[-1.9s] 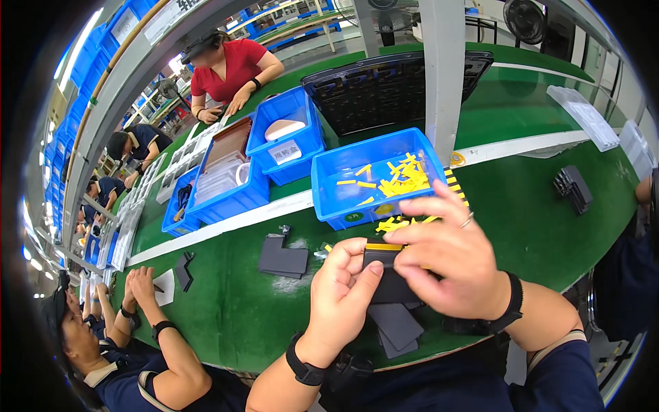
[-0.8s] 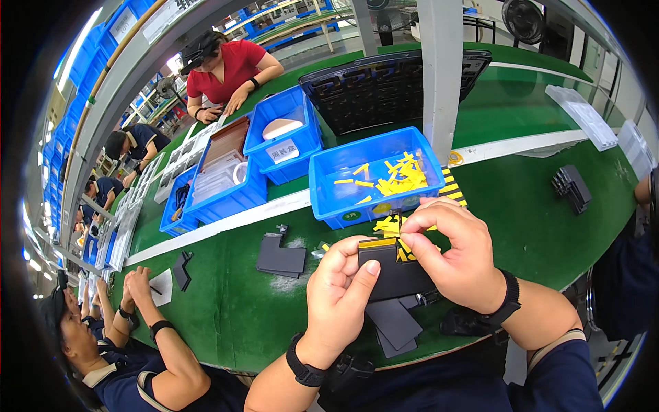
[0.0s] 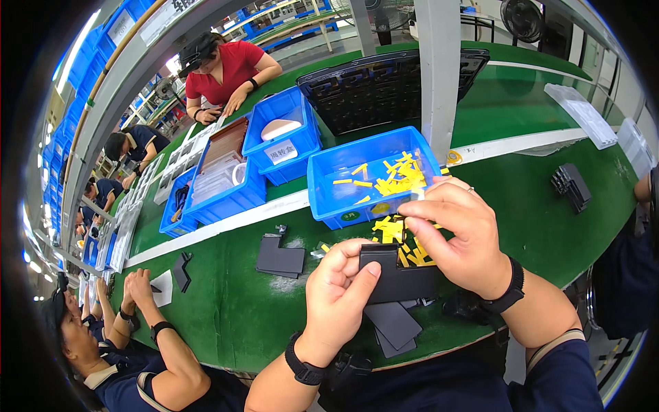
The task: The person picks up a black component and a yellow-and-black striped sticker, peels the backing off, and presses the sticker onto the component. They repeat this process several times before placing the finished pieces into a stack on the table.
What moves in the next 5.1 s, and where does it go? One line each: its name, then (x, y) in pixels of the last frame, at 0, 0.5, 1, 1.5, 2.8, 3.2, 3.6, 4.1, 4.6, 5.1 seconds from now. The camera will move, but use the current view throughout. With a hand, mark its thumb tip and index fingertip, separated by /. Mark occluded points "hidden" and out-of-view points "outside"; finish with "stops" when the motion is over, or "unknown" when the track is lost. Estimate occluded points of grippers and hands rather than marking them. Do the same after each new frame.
black L-shaped component: (397, 280) (395, 280) (393, 280) (278, 256) stops
black L-shaped component: (393, 322) (393, 322) (393, 322) (393, 322) (393, 322) (393, 322) (398, 306) (396, 292) (396, 291) (395, 285)
small sticker backing piece: (416, 198) (408, 197) (405, 218) hidden hidden hidden hidden hidden hidden hidden
yellow-and-black striped sticker sheet: (448, 184) (448, 184) (448, 184) (448, 184) (408, 223) (427, 204) (416, 223) (420, 251) (413, 252) (411, 240)
right hand: (413, 219)/(407, 208) (407, 227)/(398, 216) (405, 230)/(397, 223) (404, 232)/(389, 197) (404, 219)/(406, 225) (407, 213)/(399, 206) (403, 235)/(399, 222) (403, 251)/(395, 239) (400, 255)/(399, 239) (401, 252)/(401, 237)

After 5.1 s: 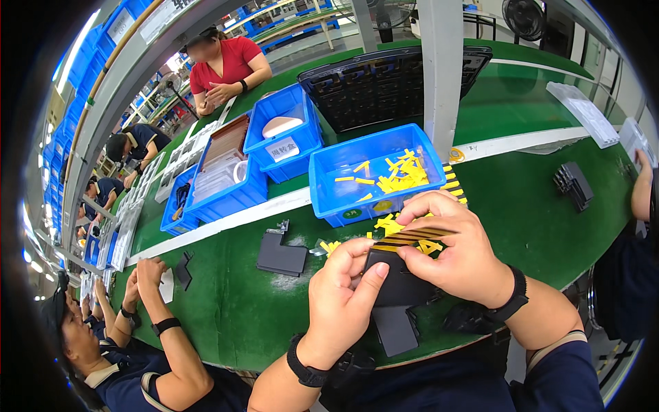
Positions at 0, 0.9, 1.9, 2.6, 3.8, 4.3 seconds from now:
black L-shaped component: (397, 283) (395, 271) (389, 273) (392, 279) (279, 254) (279, 254)
black L-shaped component: (394, 328) (394, 328) (394, 328) (394, 328) (394, 328) (401, 307)
yellow-and-black striped sticker sheet: (414, 238) (426, 274) (431, 201) (415, 192) (404, 220) (416, 221)
left hand: (384, 266)/(374, 242) (387, 268)/(379, 239) (361, 250)/(365, 237) (366, 253)/(372, 243) (375, 254)/(368, 229) (406, 335)/(400, 260)
right hand: (403, 250)/(404, 234) (398, 269)/(401, 263) (424, 202)/(416, 195) (407, 234)/(399, 220) (401, 239)/(406, 170) (408, 230)/(412, 217)

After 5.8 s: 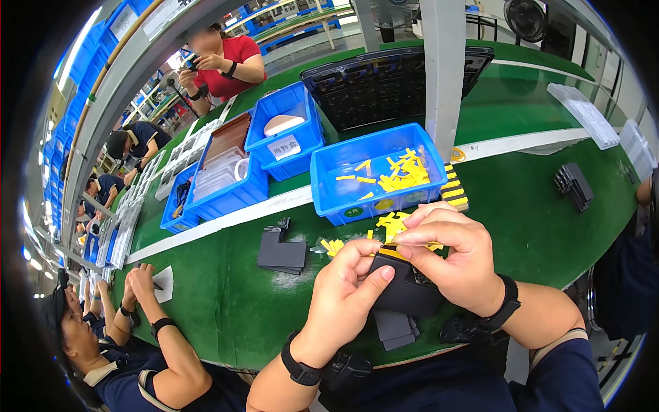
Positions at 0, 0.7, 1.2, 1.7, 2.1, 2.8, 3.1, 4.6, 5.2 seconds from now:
black L-shaped component: (402, 288) (402, 288) (397, 280) (398, 270) (394, 276) (396, 277) (396, 275) (395, 279) (281, 251)
yellow-and-black striped sticker sheet: (412, 244) (411, 241) (433, 261) (416, 272) (422, 239) (414, 237) (415, 241) (407, 202) (394, 221)
left hand: (390, 271)/(382, 247) (386, 269)/(380, 244) (380, 265)/(377, 240) (388, 271)/(380, 235) (377, 263)/(376, 235) (381, 262)/(377, 235) (384, 262)/(377, 234) (377, 260)/(377, 240) (324, 239)/(314, 216)
right hand: (404, 249)/(400, 238) (404, 250)/(404, 237) (411, 256)/(416, 252) (405, 261)/(408, 256) (415, 240)/(413, 233) (412, 240)/(412, 233) (408, 242)/(411, 236) (411, 230)/(405, 225) (401, 245)/(402, 177)

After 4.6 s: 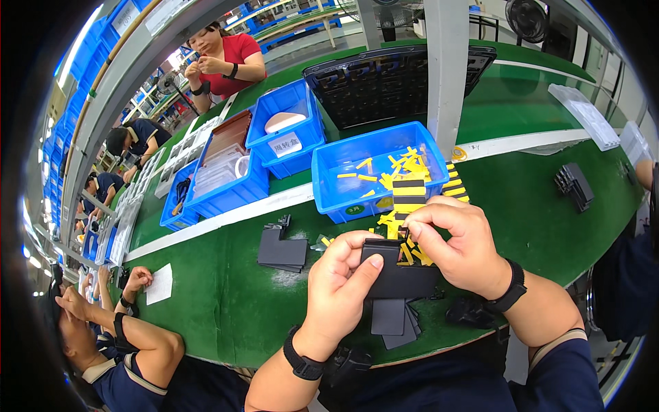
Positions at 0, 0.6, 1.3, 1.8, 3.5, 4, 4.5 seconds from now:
black L-shaped component: (396, 277) (282, 249) (282, 249) (282, 249) hidden hidden hidden
black L-shaped component: (388, 316) (388, 316) (404, 297) (403, 285) (396, 267) (398, 270) (393, 266)
yellow-and-black striped sticker sheet: (409, 200) (395, 219) (416, 219) (418, 236) (403, 254) (415, 234) (410, 240)
left hand: (378, 258)/(379, 238) (325, 236)/(315, 214) (399, 315)/(396, 249) (389, 266)/(388, 252) (381, 260)/(376, 229) (377, 259)/(377, 233) (377, 256)/(371, 231)
right hand: (413, 228)/(407, 223) (403, 243)/(404, 175) (407, 230)/(411, 213) (410, 244)/(404, 231) (409, 256)/(407, 254) (412, 237)/(415, 229) (412, 238)/(416, 222)

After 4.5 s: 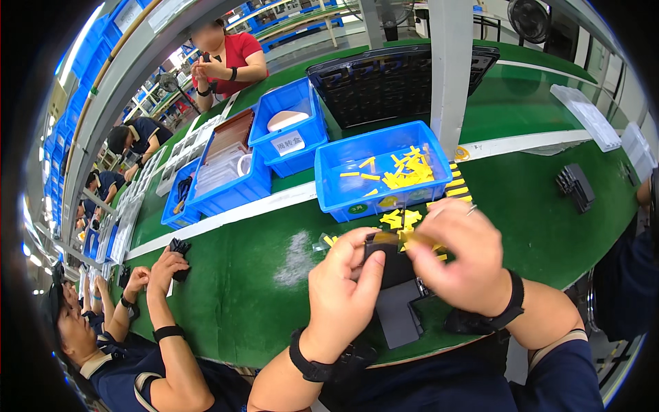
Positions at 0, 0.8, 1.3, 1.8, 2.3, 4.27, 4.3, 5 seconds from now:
black L-shaped component: (396, 265) (402, 272) (285, 252) stops
black L-shaped component: (396, 312) (396, 312) (396, 312) (396, 312) (407, 305) (404, 280) (403, 281) (394, 269)
yellow-and-black striped sticker sheet: (414, 239) (425, 199) (418, 211) (403, 243) (412, 225) (409, 245) (407, 248) (395, 280)
left hand: (380, 255)/(374, 230) (382, 257)/(381, 234) (268, 226)/(259, 212) (372, 249)/(370, 235) (410, 333)/(405, 258) (390, 262)/(386, 243) (390, 262)/(386, 244) (385, 260)/(382, 239)
right hand: (416, 237)/(420, 221) (417, 226)/(412, 216) (416, 228)/(404, 180) (402, 244)/(399, 233) (413, 229)/(408, 219) (416, 246)/(417, 242) (415, 247)/(416, 245) (412, 260)/(407, 261)

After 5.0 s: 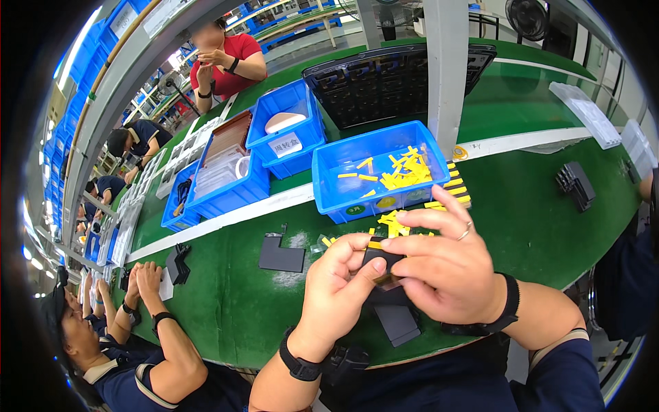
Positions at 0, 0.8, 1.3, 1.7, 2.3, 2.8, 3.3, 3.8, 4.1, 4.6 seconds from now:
black L-shaped component: (389, 271) (399, 272) (394, 269) (397, 272) (398, 272) (284, 253) stops
black L-shaped component: (396, 321) (396, 321) (396, 321) (396, 321) (396, 321) (396, 321) (396, 321) (403, 306) (389, 289) (405, 289)
yellow-and-black striped sticker sheet: (391, 281) (410, 227) (410, 246) (418, 197) (416, 212) (416, 219) (393, 250) (403, 231) (401, 249) (402, 251)
left hand: (381, 262)/(379, 240) (380, 258)/(378, 234) (385, 262)/(378, 239) (379, 258)/(377, 238) (379, 256)/(377, 236) (262, 224)/(252, 210) (369, 249)/(370, 238) (405, 322)/(398, 256) (396, 288)/(389, 250) (390, 267)/(383, 249)
right hand: (408, 262)/(403, 263) (416, 235)/(418, 227) (406, 253)/(411, 245) (416, 221)/(408, 204) (412, 226)/(404, 219) (414, 232)/(398, 190) (400, 247)/(397, 240) (406, 231)/(402, 221) (403, 244)/(399, 236) (405, 247)/(402, 239)

